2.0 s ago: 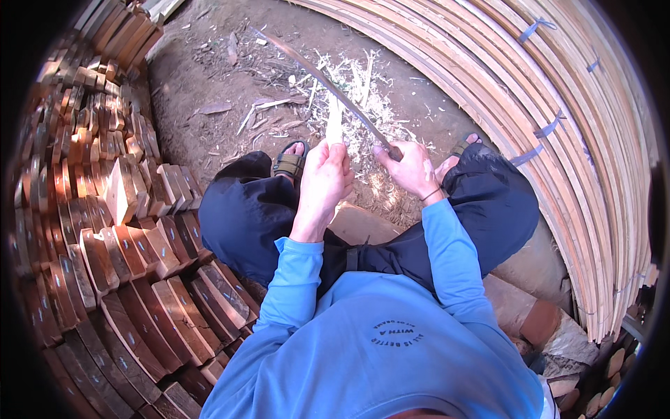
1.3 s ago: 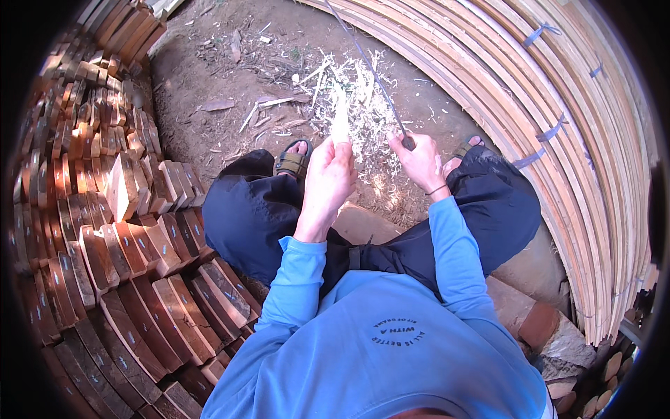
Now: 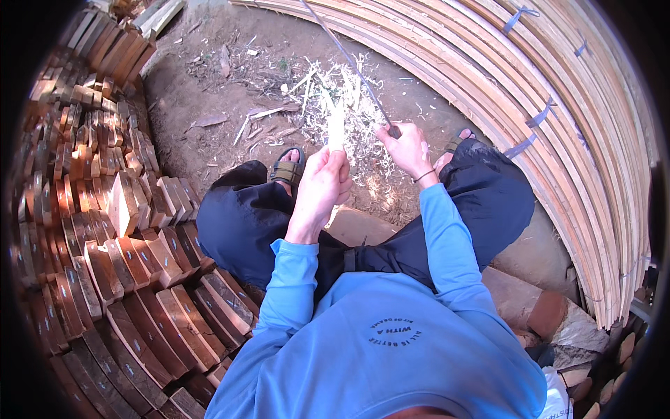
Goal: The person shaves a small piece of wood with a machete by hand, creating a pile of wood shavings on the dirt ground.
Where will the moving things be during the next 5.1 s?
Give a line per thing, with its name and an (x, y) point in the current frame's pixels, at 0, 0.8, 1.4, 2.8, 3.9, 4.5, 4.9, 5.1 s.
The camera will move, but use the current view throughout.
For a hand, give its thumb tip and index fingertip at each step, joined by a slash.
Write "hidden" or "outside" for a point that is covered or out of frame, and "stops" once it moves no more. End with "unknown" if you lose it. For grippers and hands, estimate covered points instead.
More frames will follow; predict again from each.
long steel machete: (354, 67) (364, 66) (317, 111) (316, 138) (332, 107) (317, 133) (320, 114) (332, 100)
small pale wood piece: (336, 134) (341, 134) (325, 141) (311, 150) (334, 142) (328, 148) (331, 143) (327, 138)
left hand: (343, 148)/(344, 162) (341, 147)/(345, 169) (324, 138)/(329, 167) (320, 151)/(320, 153) (335, 152)/(335, 162) (331, 156)/(328, 156) (333, 159)/(328, 160) (329, 151)/(328, 159)
right hand: (376, 129)/(386, 137) (378, 127)/(390, 142) (379, 157)/(389, 159) (402, 165)/(402, 159) (390, 146)/(399, 144) (393, 165)/(394, 163) (379, 148)/(388, 146) (380, 146)/(393, 142)

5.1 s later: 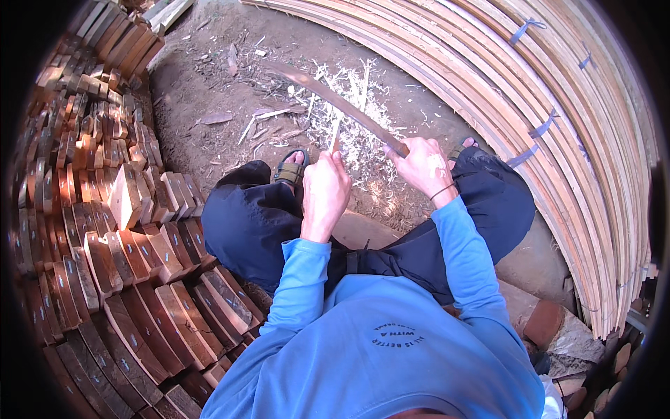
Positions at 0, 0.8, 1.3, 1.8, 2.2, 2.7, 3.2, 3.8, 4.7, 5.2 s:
long steel machete: (341, 104) (320, 124) (344, 99) (324, 122) (367, 93) (333, 125) (374, 90) (328, 119) (330, 132) (348, 105)
small pale wood piece: (335, 140) (331, 145) (335, 137) (337, 146) (341, 140) (338, 145) (347, 142) (334, 141) (322, 142) (345, 141)
right hand: (387, 151)/(399, 148) (385, 159)/(389, 160) (385, 148)/(400, 150) (387, 161)/(393, 158) (388, 137)/(402, 139) (390, 163)/(399, 161) (391, 133)/(404, 138) (400, 164)/(401, 161) (399, 172)/(401, 163) (391, 146)/(398, 146)

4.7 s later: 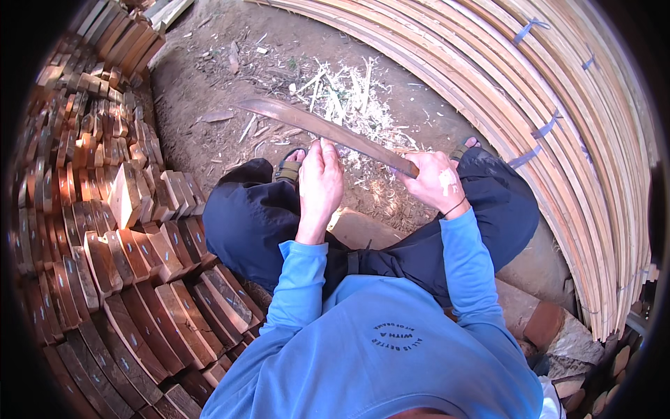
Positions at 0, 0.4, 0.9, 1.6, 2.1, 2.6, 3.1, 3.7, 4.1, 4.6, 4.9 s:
long steel machete: (331, 131) (350, 103) (333, 105) (358, 80) (326, 121) (368, 80) (322, 127) (333, 101) (321, 125) (335, 102) (330, 108)
small pale wood piece: (322, 140) (346, 140) (333, 132) (349, 135) (338, 143) (336, 130) (330, 143) (340, 135) (334, 145) (336, 131) (347, 143)
left hand: (328, 143)/(335, 158) (341, 151)/(344, 161) (333, 139)/(341, 153) (350, 149)/(355, 167) (340, 145)/(345, 161) (338, 140)/(341, 154) (332, 139)/(340, 159) (341, 144)/(348, 157) (337, 145)/(343, 160) (337, 140)/(344, 155) (350, 151)/(352, 168)
right hand: (401, 172)/(403, 162) (392, 145)/(399, 145) (391, 160)/(404, 162) (388, 138)/(398, 141) (386, 165)/(396, 166) (392, 145)/(402, 153) (391, 169)/(397, 169) (385, 159)/(396, 160) (384, 170)/(394, 173) (385, 161)/(396, 160) (384, 160)/(394, 160)

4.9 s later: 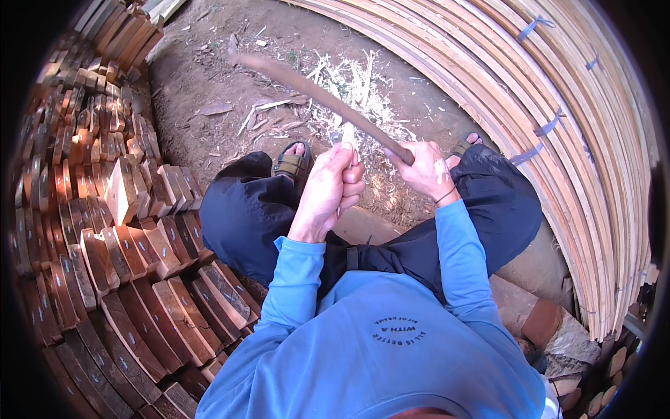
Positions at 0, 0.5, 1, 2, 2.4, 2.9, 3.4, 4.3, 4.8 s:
long steel machete: (330, 102) (366, 74) (334, 107) (337, 110) (343, 111) (331, 130) (357, 94) (326, 112) (358, 99)
small pale wood piece: (348, 137) (343, 137) (325, 127) (331, 133) (336, 137) (334, 147) (337, 133) stops
left hand: (350, 146)/(353, 163) (335, 131)/(358, 149) (326, 135)/(333, 147) (333, 141)/(333, 150) (334, 148)/(333, 159) (339, 154)/(335, 164) (338, 146)/(339, 155) (334, 145)/(332, 153) (336, 147)/(333, 156)
right hand: (385, 155)/(395, 155) (390, 140)/(408, 154) (392, 163)/(405, 161) (388, 162)/(397, 155) (388, 156)/(398, 154) (383, 172)/(400, 173) (390, 153)/(407, 164) (387, 159)/(404, 171) (386, 135)/(405, 152)

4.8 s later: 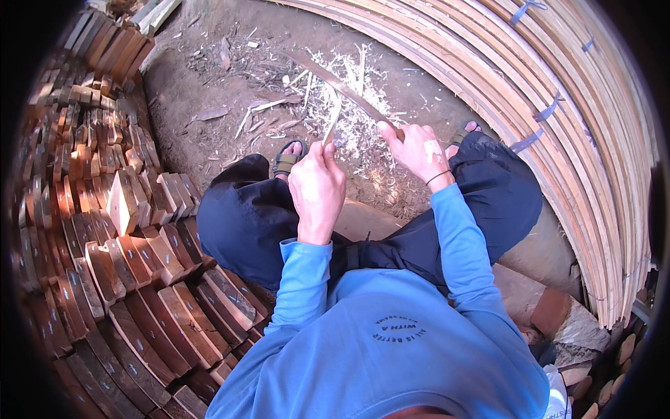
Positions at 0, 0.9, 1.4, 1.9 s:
long steel machete: (350, 94) (330, 92) (313, 119) (318, 71)
small pale wood piece: (330, 131) (338, 135) (329, 150) (327, 133)
left hand: (328, 145)/(326, 154) (338, 142)/(344, 156) (321, 136)/(328, 152) (321, 136)/(325, 155)
right hand: (380, 129)/(401, 145) (382, 136)/(398, 144) (393, 162)/(409, 162) (393, 134)/(402, 148)

